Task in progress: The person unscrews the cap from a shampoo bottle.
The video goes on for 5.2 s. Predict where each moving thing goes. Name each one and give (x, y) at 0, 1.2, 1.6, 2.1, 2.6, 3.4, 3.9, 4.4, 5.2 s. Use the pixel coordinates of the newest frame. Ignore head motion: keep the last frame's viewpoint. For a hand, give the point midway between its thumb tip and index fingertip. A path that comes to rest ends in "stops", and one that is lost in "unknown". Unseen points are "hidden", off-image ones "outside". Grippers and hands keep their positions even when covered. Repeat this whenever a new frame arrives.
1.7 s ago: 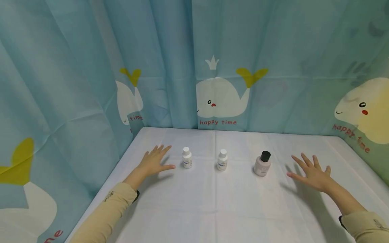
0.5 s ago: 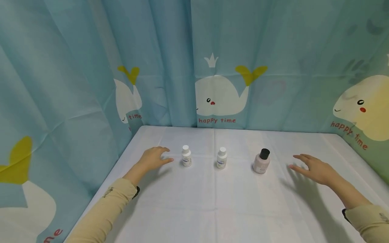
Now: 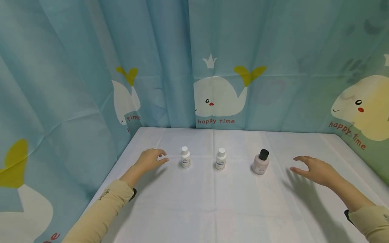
left hand: (166, 158) (165, 159) (164, 159) (164, 160) (167, 159) (175, 155) (179, 150) (183, 147) (186, 144)
right hand: (293, 166) (291, 168) (283, 173) (266, 177) (247, 183) (220, 179) (201, 173) (195, 166) (191, 156)

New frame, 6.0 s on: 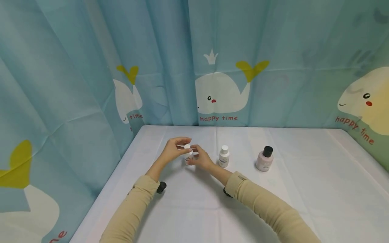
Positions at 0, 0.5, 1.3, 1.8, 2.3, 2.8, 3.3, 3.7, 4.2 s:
small white shampoo bottle: (188, 157) (189, 157) (191, 159) (191, 161) (198, 165) (207, 173) (218, 170) (226, 172) (230, 178)
white bottle cap: (187, 146) (188, 148) (189, 149) (190, 150) (196, 152) (206, 161) (213, 159) (218, 160) (223, 164)
left hand: (191, 145) (190, 147) (192, 148) (193, 149) (201, 153) (210, 161) (217, 159) (223, 161) (227, 164)
right hand: (188, 155) (187, 156) (189, 157) (190, 159) (197, 162) (206, 172) (216, 170) (224, 172) (227, 176)

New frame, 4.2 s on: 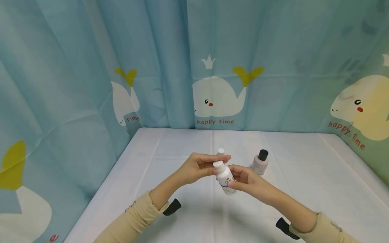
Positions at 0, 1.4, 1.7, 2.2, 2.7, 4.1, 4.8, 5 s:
small white shampoo bottle: (226, 180) (229, 165) (229, 165) (230, 168) (232, 168) (232, 170) (230, 173) (229, 173)
white bottle cap: (219, 166) (221, 151) (222, 151) (224, 155) (226, 155) (226, 158) (221, 157) (220, 157)
left hand: (223, 165) (229, 152) (226, 148) (226, 154) (227, 156) (226, 157) stops
right hand: (223, 177) (225, 165) (226, 166) (227, 167) (229, 167) (229, 170) (226, 171) (225, 172)

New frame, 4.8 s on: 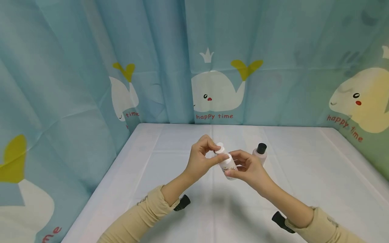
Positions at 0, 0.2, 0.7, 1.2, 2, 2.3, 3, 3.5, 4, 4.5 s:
left hand: (224, 154) (224, 153) (219, 145) (221, 151) (224, 152) (218, 147) (223, 150) (222, 150) (224, 148) (222, 144)

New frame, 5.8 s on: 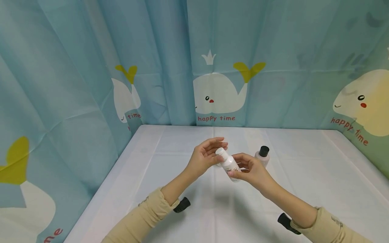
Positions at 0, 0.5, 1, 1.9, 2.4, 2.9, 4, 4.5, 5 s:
small white shampoo bottle: (230, 167) (230, 167) (230, 169) (229, 167) (241, 165) (245, 166) (237, 164) (225, 166) (215, 164)
white bottle cap: (221, 153) (222, 155) (219, 155) hidden hidden (194, 212) (195, 201) (194, 192) (191, 186)
left hand: (223, 148) (223, 152) (218, 155) unknown
right hand: (228, 167) (228, 167) (227, 169) (227, 166) (241, 167) (244, 168) (236, 165) (221, 167) (213, 165)

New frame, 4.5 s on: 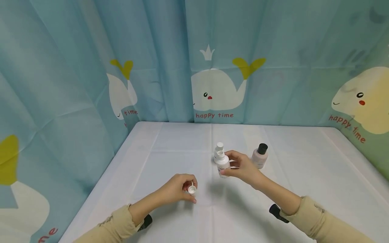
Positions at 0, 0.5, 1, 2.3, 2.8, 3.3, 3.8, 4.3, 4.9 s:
small white shampoo bottle: (223, 164) (214, 162) (207, 161) (189, 154) stops
white bottle cap: (192, 190) (189, 184) (184, 182) stops
left hand: (195, 198) (192, 188) (187, 187) (185, 182) (185, 181) (185, 184) stops
right hand: (220, 165) (211, 163) (205, 162) (188, 154) stops

